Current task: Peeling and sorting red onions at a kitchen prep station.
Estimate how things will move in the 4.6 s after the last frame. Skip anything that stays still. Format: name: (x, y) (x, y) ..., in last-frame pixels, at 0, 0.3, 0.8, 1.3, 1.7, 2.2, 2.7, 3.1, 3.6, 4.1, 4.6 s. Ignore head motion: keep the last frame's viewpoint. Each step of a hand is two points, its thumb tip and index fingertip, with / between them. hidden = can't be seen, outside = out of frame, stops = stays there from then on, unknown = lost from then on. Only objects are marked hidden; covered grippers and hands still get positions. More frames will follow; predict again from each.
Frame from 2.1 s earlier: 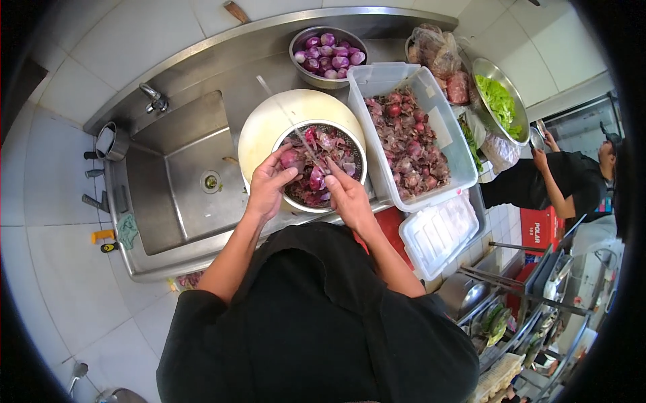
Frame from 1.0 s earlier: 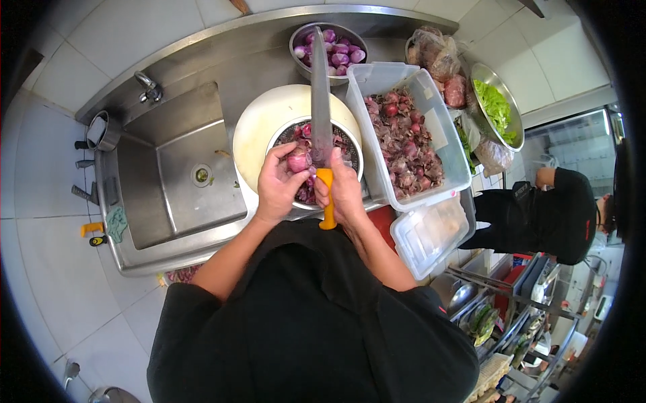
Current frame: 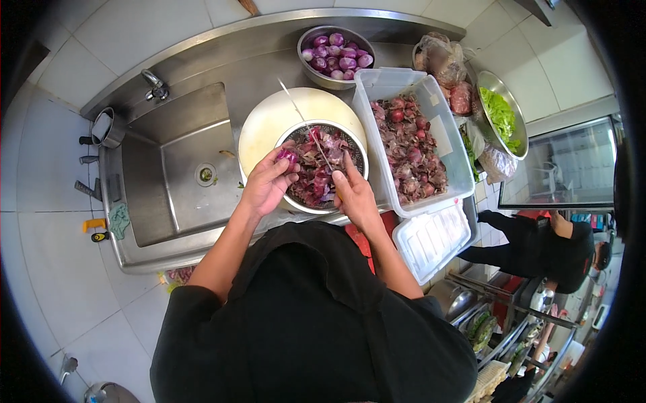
large knife with orange handle: (317, 144) (293, 148) (289, 150) (326, 144) (328, 137) (292, 151) (305, 143) (280, 171) (293, 146) (289, 149) (277, 167)
small red onion: (287, 158) (294, 165) (294, 173) (302, 177) (302, 174) (300, 176) (299, 171) (298, 171) (293, 174) (286, 167) (297, 172)
left hand: (284, 159)/(293, 144) (294, 162)/(300, 150) (302, 173)/(302, 156) (301, 187)/(306, 160) (307, 184)/(306, 160) (310, 185)/(304, 161) (305, 182)/(307, 156) (305, 183)/(301, 160) (294, 188)/(298, 161) (293, 173)/(293, 151) (299, 180)/(296, 164)
right hand: (335, 172)/(347, 153) (320, 181)/(325, 156) (321, 182)/(316, 167) (342, 170)/(337, 200) (344, 169)/(336, 173) (323, 186)/(320, 170) (334, 179)/(330, 172) (312, 198)/(316, 172) (324, 178)/(311, 188) (321, 183)/(323, 166) (312, 194)/(312, 169)

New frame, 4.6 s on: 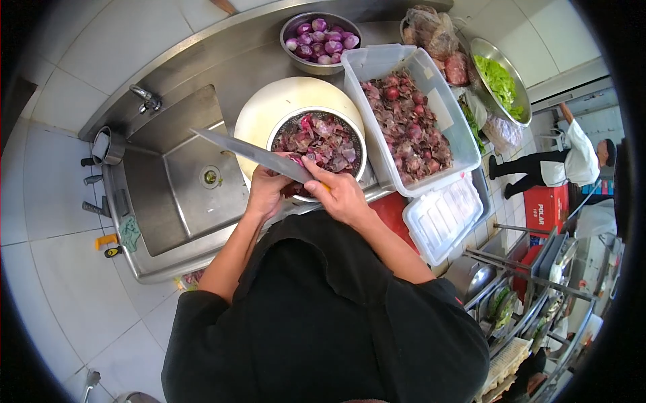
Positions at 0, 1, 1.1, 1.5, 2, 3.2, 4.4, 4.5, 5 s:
large knife with orange handle: (271, 161) (276, 162) (286, 145) (315, 126) (289, 135) (327, 116) (435, 143) (443, 146) (444, 144)
small red onion: (293, 163) (299, 162) (296, 168) (299, 166) (287, 153) (292, 164) (294, 33) (306, 27) hidden
left hand: (295, 171)/(291, 155) (306, 176)/(300, 152) (307, 177)/(300, 151) (300, 181)/(298, 150) (289, 163)/(287, 137) (290, 174)/(298, 147) (301, 31)/(298, 31) (318, 30)/(312, 26) (380, 95)/(385, 91)
right hand: (308, 184)/(307, 158) (312, 182)/(316, 158) (318, 174)/(317, 157) (333, 146)/(330, 175) (322, 166)/(327, 146) (347, 138)/(343, 165) (442, 169)/(423, 187) (448, 171)/(429, 187) (450, 172)/(430, 190)

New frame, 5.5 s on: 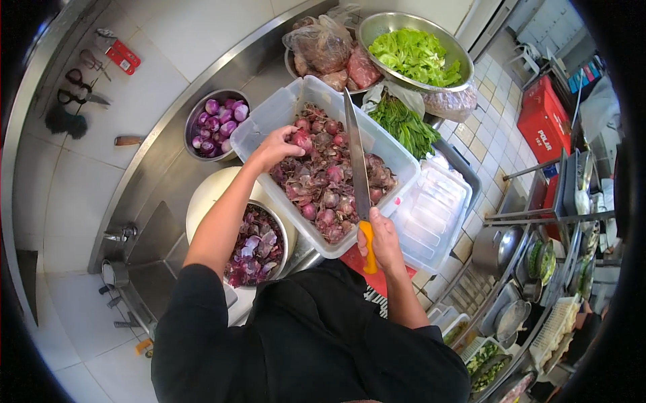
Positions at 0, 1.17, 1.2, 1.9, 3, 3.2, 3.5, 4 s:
large knife with orange handle: (360, 179) (205, 234) (206, 233) (234, 227) (218, 254) (219, 235) (239, 233) (211, 277)
glossy red onion: (301, 141) (230, 271) (231, 270) (220, 262) (220, 265) (234, 268) (219, 264) (228, 264)
left hand: (298, 153)/(298, 134) (243, 273)/(224, 251) (244, 273)/(224, 251) (217, 262)/(216, 246) (232, 261)/(225, 243) (244, 268)/(230, 244) (227, 267)/(224, 245) (237, 272)/(231, 252)
right hand: (375, 207)/(363, 235) (234, 264)/(240, 254) (234, 260)/(241, 257) (250, 233)/(261, 260) (245, 273)/(252, 255) (240, 257)/(256, 264) (254, 240)/(269, 267) (240, 285)/(236, 258)

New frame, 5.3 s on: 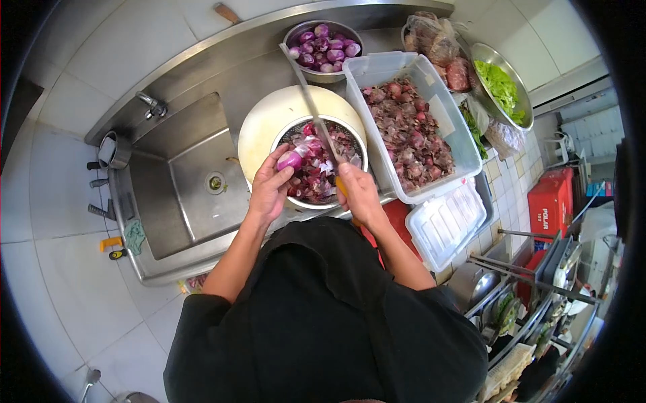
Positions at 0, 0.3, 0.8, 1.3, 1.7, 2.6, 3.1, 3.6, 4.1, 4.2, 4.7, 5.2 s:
large knife with orange handle: (321, 129) (284, 141) (316, 132) (275, 165) (312, 145) (310, 140) (380, 133) (437, 139) (445, 147) (444, 150) (442, 145) (310, 135)
glossy red onion: (290, 161) (292, 167) (293, 174) (296, 169) (291, 172) (272, 157) (269, 114) (304, 42) hidden hidden hidden hidden
red onion with dry brownish skin: hidden hidden hidden hidden hidden hidden hidden hidden hidden (397, 112) (396, 90) (315, 142)
left hand: (291, 168)/(288, 147) (306, 172)/(299, 148) (296, 186)/(297, 156) (306, 184)/(292, 156) (299, 182)/(285, 152) (270, 164)/(270, 147) (274, 116)/(266, 100) (309, 38)/(300, 31) (399, 116)/(389, 104) (402, 120)/(389, 106) (400, 102)/(401, 82) (324, 150)/(321, 132)
right hand: (341, 163)/(330, 161) (317, 177)/(313, 164) (334, 161)/(328, 162) (310, 187)/(314, 166) (328, 164)/(323, 185) (331, 163)/(324, 167) (390, 161)/(374, 181) (442, 178)/(433, 171) (451, 178)/(435, 195) (450, 179)/(434, 196) (447, 179)/(429, 191) (342, 174)/(343, 160)

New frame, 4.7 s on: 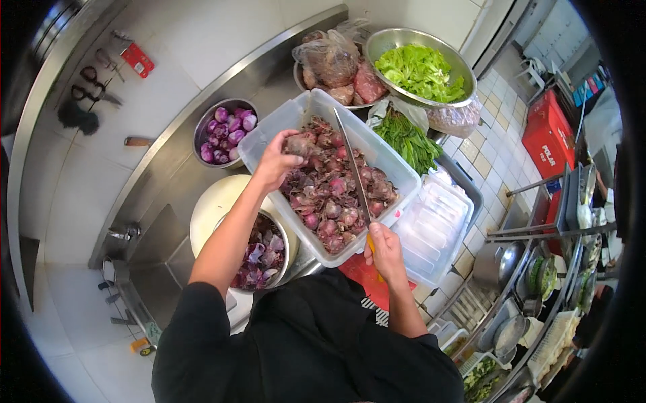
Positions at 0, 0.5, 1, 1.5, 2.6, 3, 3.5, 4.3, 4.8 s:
large knife with orange handle: (359, 186) (226, 235) (215, 237) (237, 233) (244, 230) (232, 235) (226, 257) (215, 275) (218, 250)
red onion with dry brownish skin: (297, 147) (231, 240) (230, 267) (236, 251) (227, 261) (224, 257) (224, 261) (236, 267) (239, 275)
left hand: (304, 159)/(301, 135) (239, 245)/(234, 229) (240, 271)/(225, 249) (229, 258)/(231, 238) (233, 269)/(224, 248) (225, 263)/(221, 242) (231, 262)/(228, 246) (242, 275)/(241, 257) (242, 282)/(242, 263)
right hand: (375, 223)/(363, 239) (259, 262)/(264, 243) (239, 267)/(249, 260) (256, 242)/(262, 274) (261, 237)/(265, 262) (258, 260)/(267, 251) (253, 280)/(259, 261) (245, 287)/(243, 261) (251, 271)/(253, 262)

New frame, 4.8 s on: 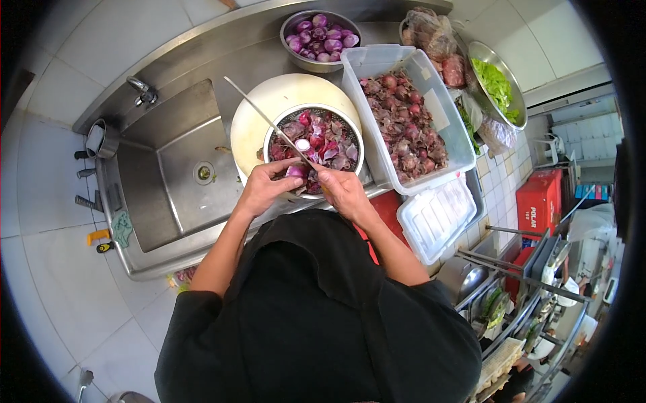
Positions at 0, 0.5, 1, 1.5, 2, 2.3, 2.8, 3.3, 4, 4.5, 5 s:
large knife with orange handle: (284, 137) (274, 161) (296, 130) (271, 145) (282, 138) (267, 163) (303, 138) (310, 122) (284, 128) (290, 126) (318, 123)
left hand: (299, 181)/(300, 163) (298, 176)/(299, 154) (305, 178)/(300, 158) (301, 180)/(295, 157) (292, 177)/(292, 150) (300, 178)/(293, 151) (295, 179)/(295, 152) (289, 168)/(292, 145) (301, 174)/(293, 143) (291, 174)/(296, 146) (301, 176)/(294, 148)
right hand: (321, 171)/(314, 165) (314, 186)/(312, 159) (324, 171)/(319, 161) (315, 175)/(309, 163) (320, 169)/(317, 160) (304, 187)/(305, 161) (328, 158)/(329, 187) (334, 153)/(328, 160) (319, 168)/(313, 155) (321, 163)/(315, 161) (340, 153)/(330, 153)

